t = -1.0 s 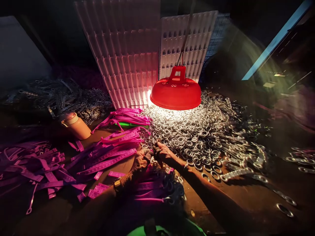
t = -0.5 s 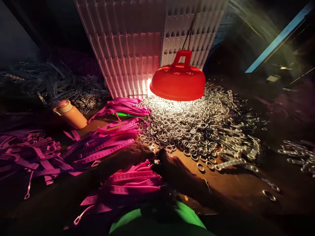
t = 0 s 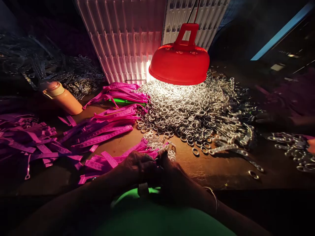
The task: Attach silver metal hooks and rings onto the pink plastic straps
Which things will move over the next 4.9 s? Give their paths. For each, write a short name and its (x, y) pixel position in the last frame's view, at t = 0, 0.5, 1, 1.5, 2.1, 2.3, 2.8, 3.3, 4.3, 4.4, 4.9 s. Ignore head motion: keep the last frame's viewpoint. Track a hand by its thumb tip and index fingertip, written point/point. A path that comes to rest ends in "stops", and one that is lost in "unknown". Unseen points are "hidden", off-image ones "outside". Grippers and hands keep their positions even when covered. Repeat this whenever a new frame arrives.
bundle of pink straps with silver hooks: (125, 159) (125, 159) (134, 160) (140, 161) (125, 163) (117, 163) stops
left hand: (159, 164)/(158, 170) (155, 157)/(154, 166) unknown
right hand: (153, 179)/(151, 165) (155, 168)/(153, 165) (161, 177)/(162, 166) (216, 125)/(214, 124) (173, 173)/(172, 159) (165, 166)/(160, 159) (163, 154)/(160, 153) (161, 149)/(158, 148) (152, 138)/(155, 142) (153, 135)/(156, 141) (161, 188)/(154, 177)

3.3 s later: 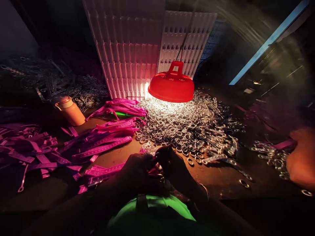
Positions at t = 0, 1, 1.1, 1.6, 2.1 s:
left hand: (158, 161)/(157, 167) (154, 147)/(148, 158) (153, 147)/(150, 157) (156, 172)/(147, 182) (153, 184)/(152, 197)
right hand: (160, 154)/(157, 154) (152, 146)/(154, 150) (152, 144)/(154, 149) (160, 193)/(154, 183) (153, 196)/(151, 190)

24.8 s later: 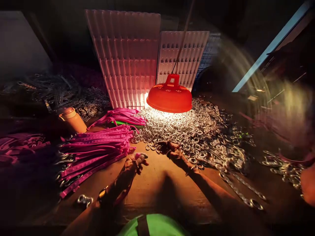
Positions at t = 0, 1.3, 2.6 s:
pink strap with silver snap hook: (121, 184) (120, 192) (117, 191)
silver metal ring fitting: (161, 147) (152, 165) (157, 154)
left hand: (144, 156)/(147, 158) (149, 168)/(144, 174) (142, 160)/(141, 165)
right hand: (163, 147)/(159, 145) (149, 168)/(148, 170) (157, 141)/(157, 144)

